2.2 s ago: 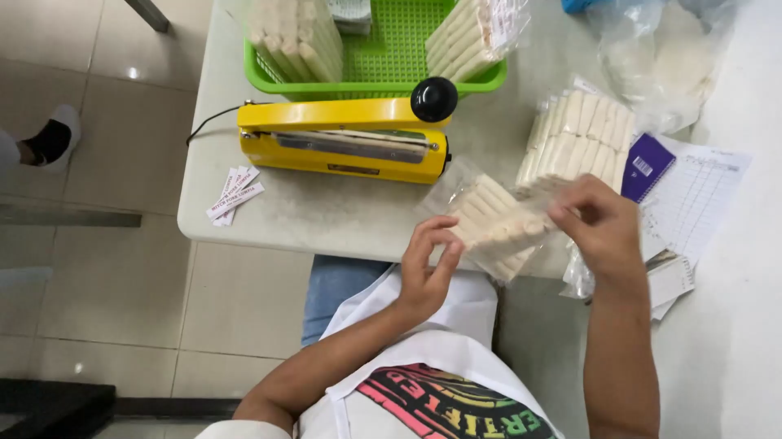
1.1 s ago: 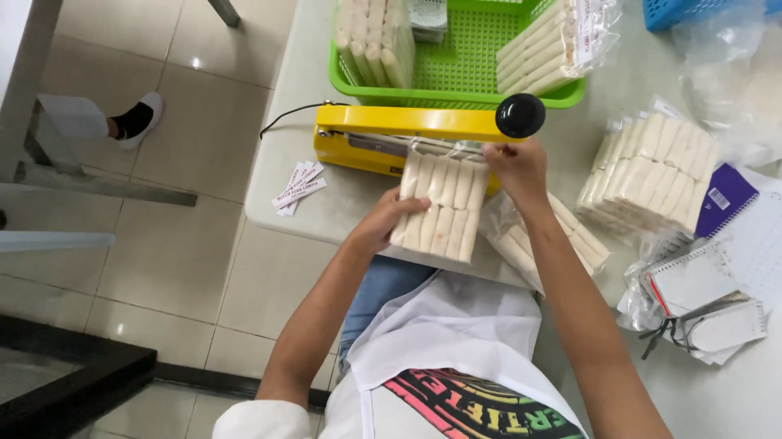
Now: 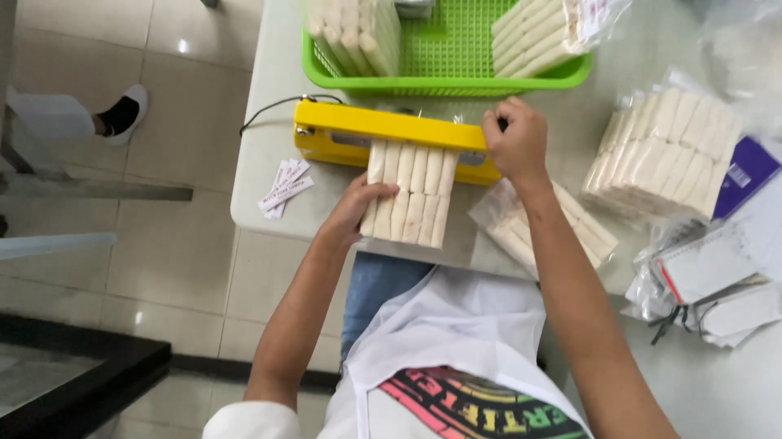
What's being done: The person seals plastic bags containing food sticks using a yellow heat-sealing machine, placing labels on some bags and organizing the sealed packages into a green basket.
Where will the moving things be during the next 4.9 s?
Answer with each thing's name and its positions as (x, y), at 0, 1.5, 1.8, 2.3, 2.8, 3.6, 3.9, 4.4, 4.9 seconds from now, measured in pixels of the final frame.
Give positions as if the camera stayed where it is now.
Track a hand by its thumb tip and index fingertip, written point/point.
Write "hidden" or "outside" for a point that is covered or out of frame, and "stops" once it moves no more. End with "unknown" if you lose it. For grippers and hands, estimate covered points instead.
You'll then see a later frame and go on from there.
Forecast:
clear bag of food sticks: (409, 191) (407, 230) (403, 229) (404, 229) (417, 243) (425, 247) (421, 248) (421, 246) (417, 226)
white printed paper label: (286, 193) (286, 193) (291, 193) (339, 212) (427, 246) hidden hidden hidden hidden
left hand: (398, 190)/(400, 175) (384, 243)/(382, 200) (288, 200)/(277, 192) (338, 213)/(340, 214) (419, 228)/(417, 240) (412, 252)/(406, 245) (403, 246)/(407, 243) (407, 262)/(408, 241) (412, 235)/(409, 224)
right hand: (487, 118)/(504, 135) (442, 236)/(441, 231) (440, 234)/(439, 229) (445, 238)/(440, 227) (442, 249)/(441, 237) (457, 243)/(445, 235) (461, 238)/(448, 232) (467, 235)/(451, 235) (477, 196)/(467, 199)

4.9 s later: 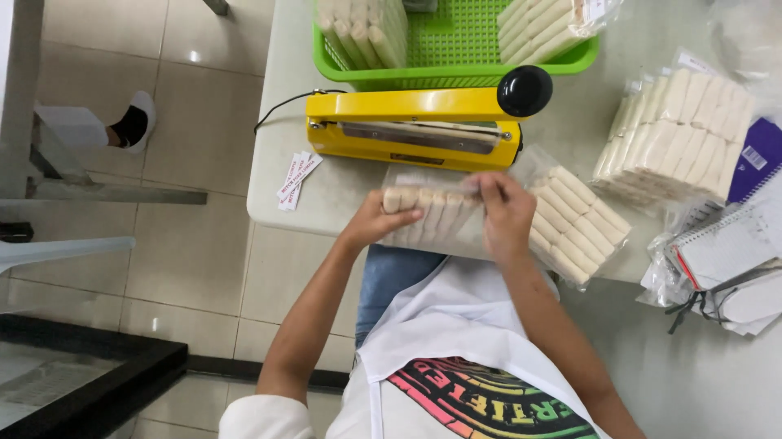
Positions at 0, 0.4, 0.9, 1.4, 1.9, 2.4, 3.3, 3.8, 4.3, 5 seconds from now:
clear bag of food sticks: (428, 210) (431, 189) (424, 191) (422, 189) (416, 174) outside (521, 9) stops
clear bag of food sticks: (574, 222) (574, 222) (574, 222) (574, 222) (574, 222) (574, 222) (574, 222) (574, 222) (555, 226) (480, 225)
left hand: (423, 217)/(420, 208) (420, 162)/(426, 160) (416, 163)/(420, 163) (422, 159)/(420, 164) (416, 156)/(411, 149) outside (602, 122)/(616, 78) (569, 201)/(580, 170) (505, 228)/(501, 233) (434, 216)/(428, 216)
right hand: (486, 176)/(477, 180) (550, 62)/(541, 70) (495, 87)/(516, 109) (499, 98)/(507, 115) (501, 72)/(503, 66) (496, 231)/(517, 219) (609, 234)/(613, 220) (567, 219)/(598, 194) (550, 166)/(553, 169) (525, 224)/(525, 225)

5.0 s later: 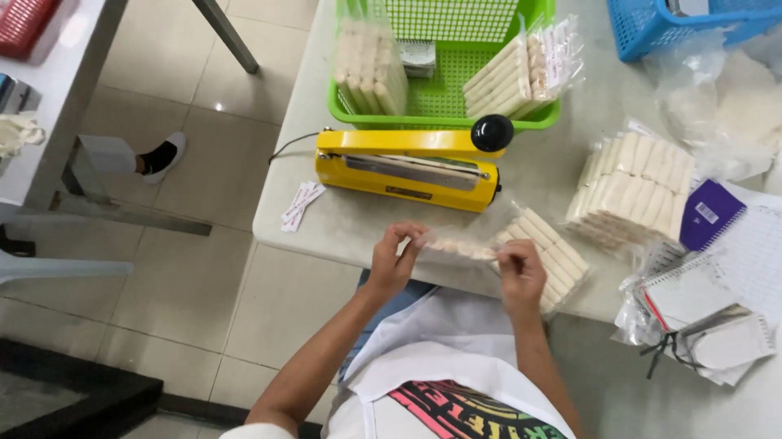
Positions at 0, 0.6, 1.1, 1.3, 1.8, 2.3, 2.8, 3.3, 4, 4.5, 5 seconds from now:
clear bag of food sticks: (461, 246) (453, 259) (459, 264) (455, 244) (418, 205) (414, 205) (414, 206) (416, 209) (405, 216) (423, 228) (418, 222)
left hand: (422, 239)/(416, 237) (436, 250)/(442, 245) (446, 288)/(451, 263) (450, 251)/(450, 238) (406, 208)/(406, 192) (405, 205)/(404, 188) (405, 209)/(402, 188) (407, 212)/(405, 194) (389, 209)/(393, 201) (408, 251)/(411, 226) (304, 213)/(294, 196)
right hand: (502, 250)/(503, 252) (471, 261)/(466, 251) (494, 237)/(489, 239) (485, 192)/(489, 196) (528, 80)/(506, 100) (480, 142)/(491, 154) (483, 139)/(493, 153) (489, 145)/(498, 160) (482, 137)/(491, 154) (453, 205)/(449, 210) (448, 216)/(450, 213)

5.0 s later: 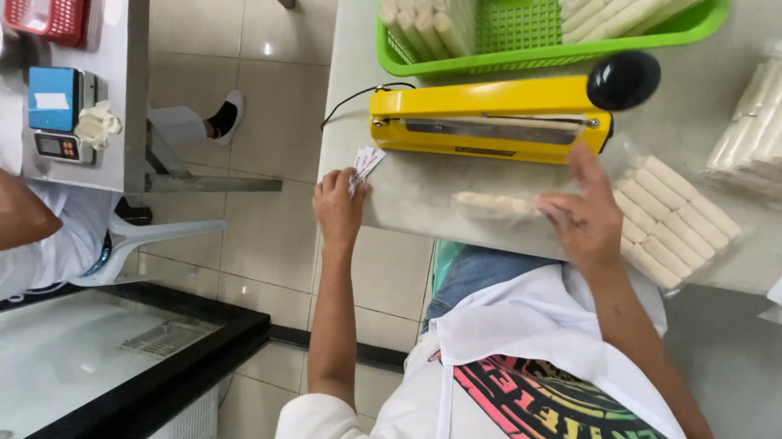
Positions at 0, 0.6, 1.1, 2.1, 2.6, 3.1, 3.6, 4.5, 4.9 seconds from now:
clear bag of food sticks: (499, 205) (506, 192) (499, 206) (520, 207) (505, 205) (494, 200) (491, 198) (488, 194) (482, 192)
white printed paper label: hidden (364, 173) (402, 179) (554, 204) (527, 168) (509, 143) (505, 131) (503, 133) (510, 142)
left hand: (365, 187)/(353, 170) (359, 176)/(358, 174) (400, 187)/(404, 185) (544, 237)/(537, 211) (516, 237)/(522, 198) (500, 173)/(491, 167) (481, 164)/(487, 161) (492, 156)/(485, 157) (484, 181)/(485, 168)
right hand: (539, 197)/(541, 193) (544, 177)/(538, 169) (542, 204)/(535, 201) (564, 206)/(542, 200) (560, 202)/(540, 198) (551, 123)/(559, 131) (571, 62)/(587, 91) (587, 84)/(592, 110) (648, 91)/(687, 39)

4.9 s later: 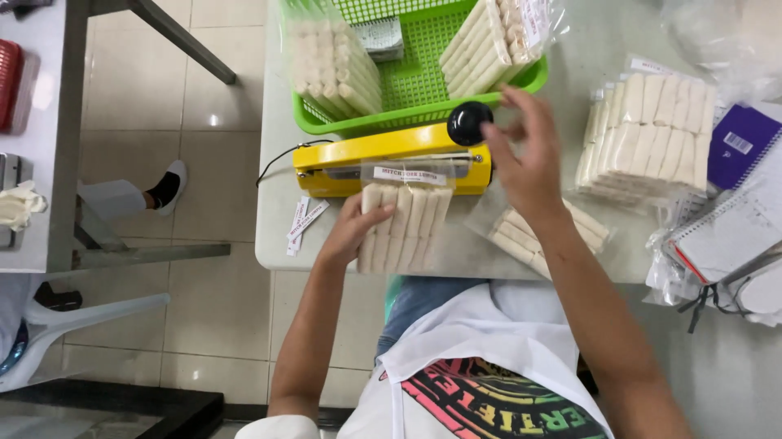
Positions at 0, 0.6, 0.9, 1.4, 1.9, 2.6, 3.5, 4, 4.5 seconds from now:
clear bag of food sticks: (402, 223) (448, 24) (467, 50) stops
clear bag of food sticks: (540, 238) (540, 238) (540, 238) (540, 238) (533, 226) (453, 244) (403, 208) stops
left hand: (392, 209)/(395, 199) (463, 52)/(450, 2) (493, 33)/(478, 12) (569, 228)/(573, 195) (479, 243)/(481, 244) (418, 238)/(417, 239) (395, 202)/(394, 195) stops
right hand: (486, 126)/(501, 89) (634, 269)/(631, 260) (632, 255)/(626, 248) (566, 231)/(581, 207) (526, 181)/(534, 176) (496, 242)/(504, 246) (520, 65)/(501, 86) (459, 128)/(469, 144) (464, 134)/(470, 146)

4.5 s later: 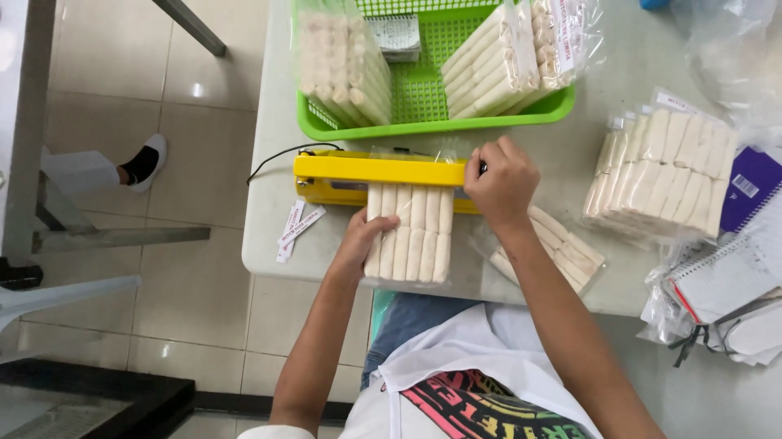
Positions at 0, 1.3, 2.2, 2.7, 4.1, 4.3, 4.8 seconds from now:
clear bag of food sticks: (408, 230) (411, 276) (418, 271) (417, 270) (428, 280) (438, 289) (441, 293)
white printed paper label: (302, 226) (302, 226) (300, 245) (284, 258) (433, 294) (446, 296) hidden
left hand: (401, 219)/(397, 209) (322, 237)/(310, 217) (300, 249)/(282, 235) (288, 269)/(257, 265) (416, 276)/(416, 276) (427, 281)/(420, 281) (429, 282)/(425, 282)
right hand: (479, 155)/(485, 170) (450, 277)/(448, 269) (463, 272)/(459, 265) (463, 270)/(460, 263) (463, 282)/(452, 269) (466, 282)/(453, 268) (455, 290)/(449, 266)

